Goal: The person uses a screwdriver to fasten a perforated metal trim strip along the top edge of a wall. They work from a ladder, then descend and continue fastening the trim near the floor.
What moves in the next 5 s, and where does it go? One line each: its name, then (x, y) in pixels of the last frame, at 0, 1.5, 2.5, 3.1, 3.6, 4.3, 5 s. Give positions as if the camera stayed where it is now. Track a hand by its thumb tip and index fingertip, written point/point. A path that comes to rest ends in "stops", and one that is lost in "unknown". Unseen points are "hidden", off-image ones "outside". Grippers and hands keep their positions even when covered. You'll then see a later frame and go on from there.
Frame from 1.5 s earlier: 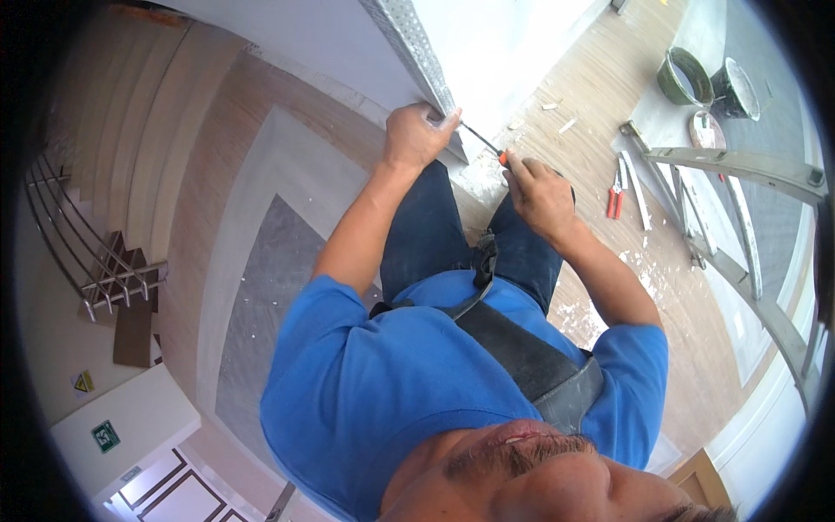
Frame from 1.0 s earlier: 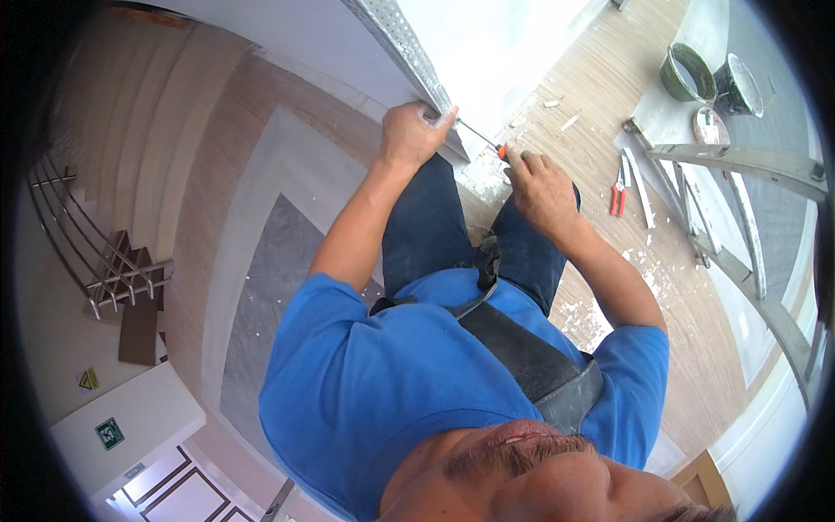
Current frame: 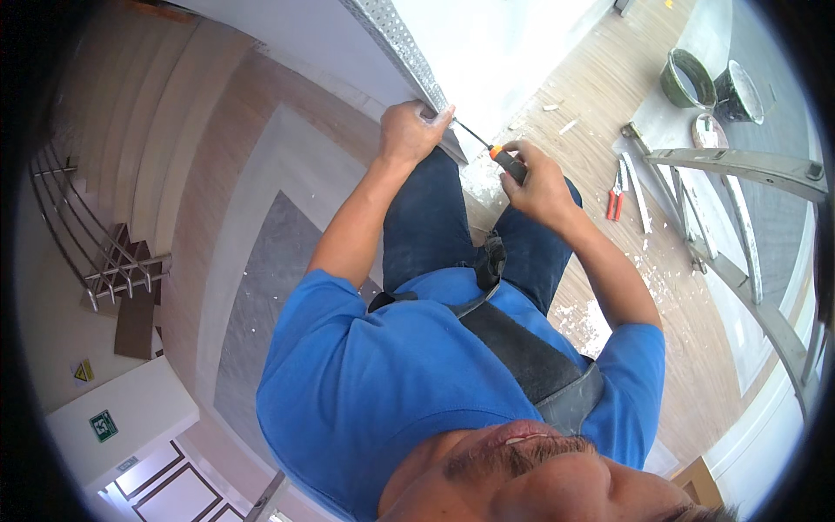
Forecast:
orange and black screwdriver: (496, 153) (508, 149) (527, 168) (503, 140) (517, 159) (557, 180) (568, 199)
left hand: (459, 108)/(435, 117) (463, 107)/(447, 106) (491, 123)/(462, 129) (460, 102)/(444, 102) (478, 117)/(453, 122) (496, 119)/(472, 116) (512, 127)/(484, 120)
right hand: (506, 170)/(511, 151) (518, 148)/(513, 160) (532, 174)/(533, 158) (507, 149)/(507, 131) (520, 175)/(522, 153) (559, 195)/(564, 179) (569, 217)/(574, 196)

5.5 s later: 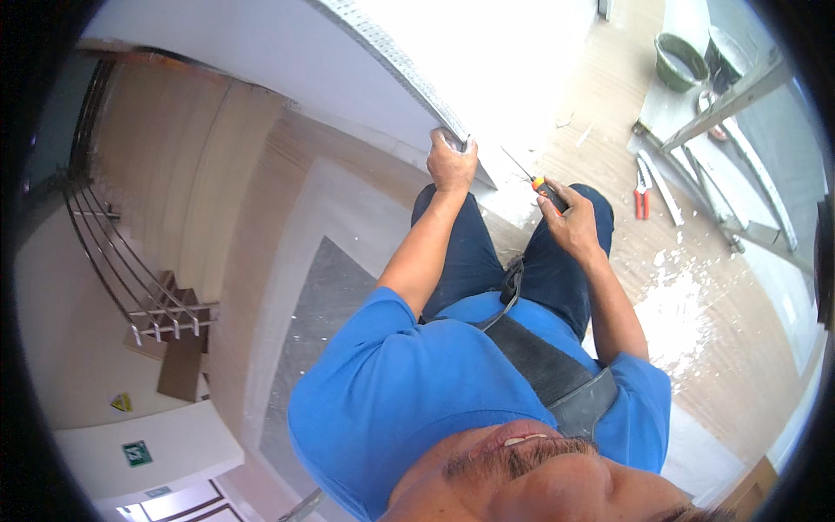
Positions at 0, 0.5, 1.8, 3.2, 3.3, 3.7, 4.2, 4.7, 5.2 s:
orange and black screwdriver: (539, 184) (511, 169) (501, 126) (550, 168) (545, 179) (526, 185) (513, 189) (498, 207) (477, 215)
left hand: (476, 139)/(449, 135) (446, 132)/(428, 138) (453, 90)/(437, 111) (465, 108)/(440, 135) (458, 114)/(433, 139) (422, 133)/(417, 145) (432, 151)/(436, 156) stops
right hand: (543, 200)/(549, 179) (516, 188)/(519, 166) (506, 118)/(513, 139) (553, 173)/(551, 163) (548, 184)/(550, 173) (526, 192)/(533, 181) (512, 197)/(520, 188) (494, 212)/(504, 202) (481, 213)/(480, 213)

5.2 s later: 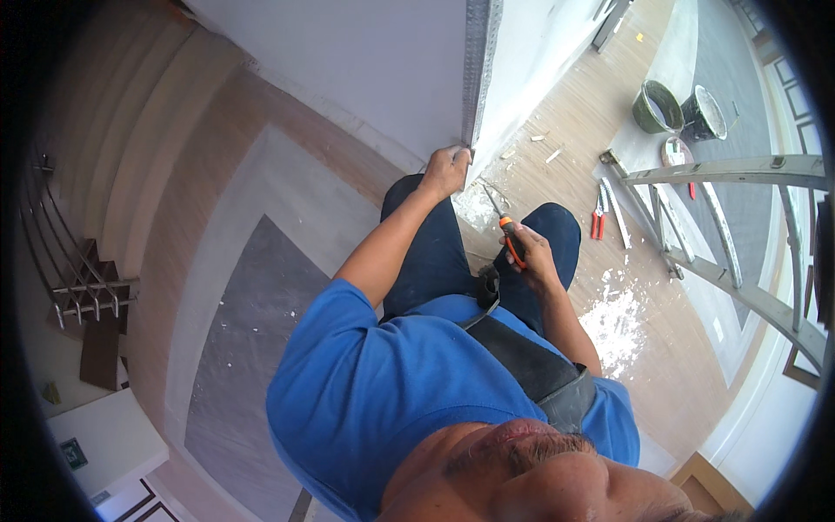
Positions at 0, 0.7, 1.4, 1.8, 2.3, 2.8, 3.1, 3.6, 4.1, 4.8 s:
orange and black screwdriver: (506, 224) (514, 226) (541, 231) (551, 241) (551, 217) (537, 212) (522, 207) (520, 202) (546, 191) (557, 184)
left hand: (469, 151)/(466, 157) (465, 147)/(474, 156) (451, 164)/(453, 168) (467, 173)/(471, 180) (470, 118)/(462, 116) (465, 103)/(453, 105) (455, 112)/(447, 109) (435, 162)/(439, 167) (466, 155)/(463, 155) (486, 150)/(480, 152)
right hand: (516, 225)/(506, 222) (521, 227)/(511, 223) (536, 241)/(529, 246) (535, 259)/(535, 260) (538, 225)/(534, 225) (522, 221)/(521, 218) (507, 218)/(508, 214) (505, 211)/(506, 208) (537, 201)/(533, 199) (552, 194)/(545, 190)

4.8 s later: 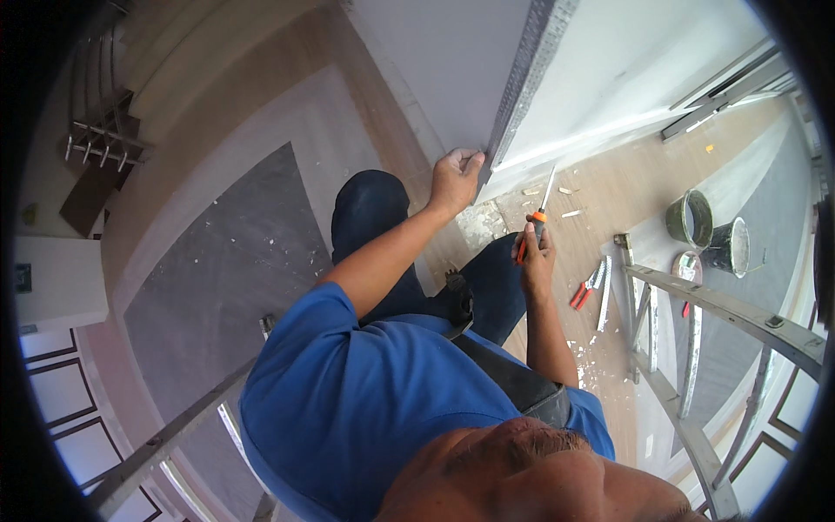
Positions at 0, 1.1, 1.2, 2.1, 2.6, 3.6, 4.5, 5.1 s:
orange and black screwdriver: (539, 217) (477, 49) (475, 45) (480, 42) (478, 130) (476, 33) hidden hidden
left hand: (482, 155)/(477, 156) (440, 72)/(444, 72) (437, 68)/(442, 68) (437, 72)/(441, 74) (447, 72)/(450, 80) outside unknown
right hand: (529, 223)/(526, 218) (464, 40)/(469, 44) (461, 36)/(465, 41) (463, 27)/(471, 38) (469, 114)/(472, 122) (456, 26)/(471, 34) unknown

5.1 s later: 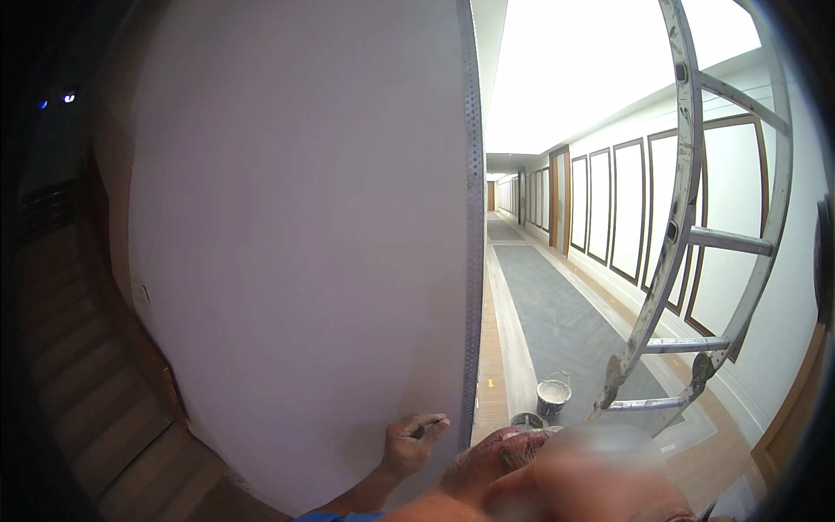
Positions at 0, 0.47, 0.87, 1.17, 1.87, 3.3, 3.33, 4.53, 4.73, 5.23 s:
left hand: (446, 424)/(444, 416) (473, 429)/(469, 422) (461, 436)/(457, 431) (442, 429)/(438, 422) (480, 462)/(480, 453) (505, 421)/(502, 421) (507, 428)/(505, 428) outside outside (707, 519)/outside
right hand: (526, 462)/(524, 465) (546, 469)/(540, 472) (531, 470)/(527, 473) (499, 475)/(498, 479) (506, 513)/(507, 507) (568, 484)/(565, 493) (570, 483)/(566, 492) (669, 459)/(670, 462) (671, 475)/(669, 473) (737, 432)/(735, 432)

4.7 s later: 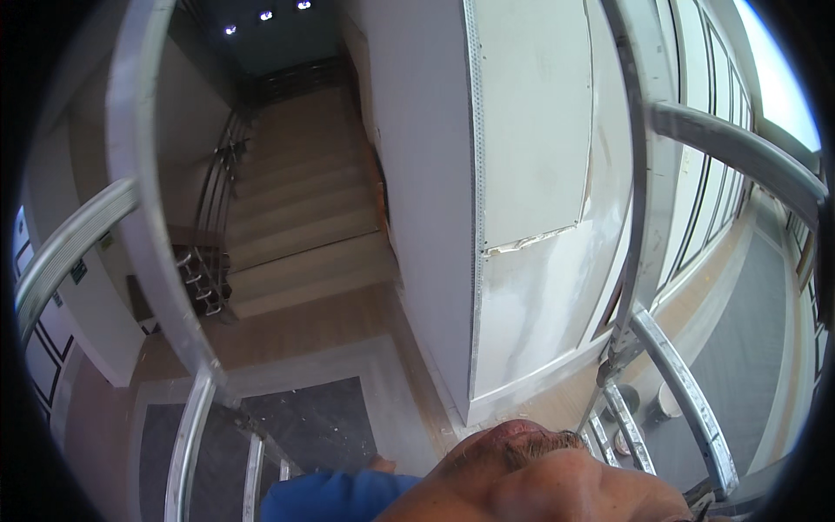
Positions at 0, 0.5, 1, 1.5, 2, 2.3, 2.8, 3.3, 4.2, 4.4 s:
aluminium folding ladder: (678, 378) (678, 378) (678, 378) (678, 378) (678, 378) (678, 378) (678, 378) (678, 378) outside outside
left hand: (401, 459)/(395, 465) outside outside unknown
right hand: (512, 474)/(518, 475) outside unknown

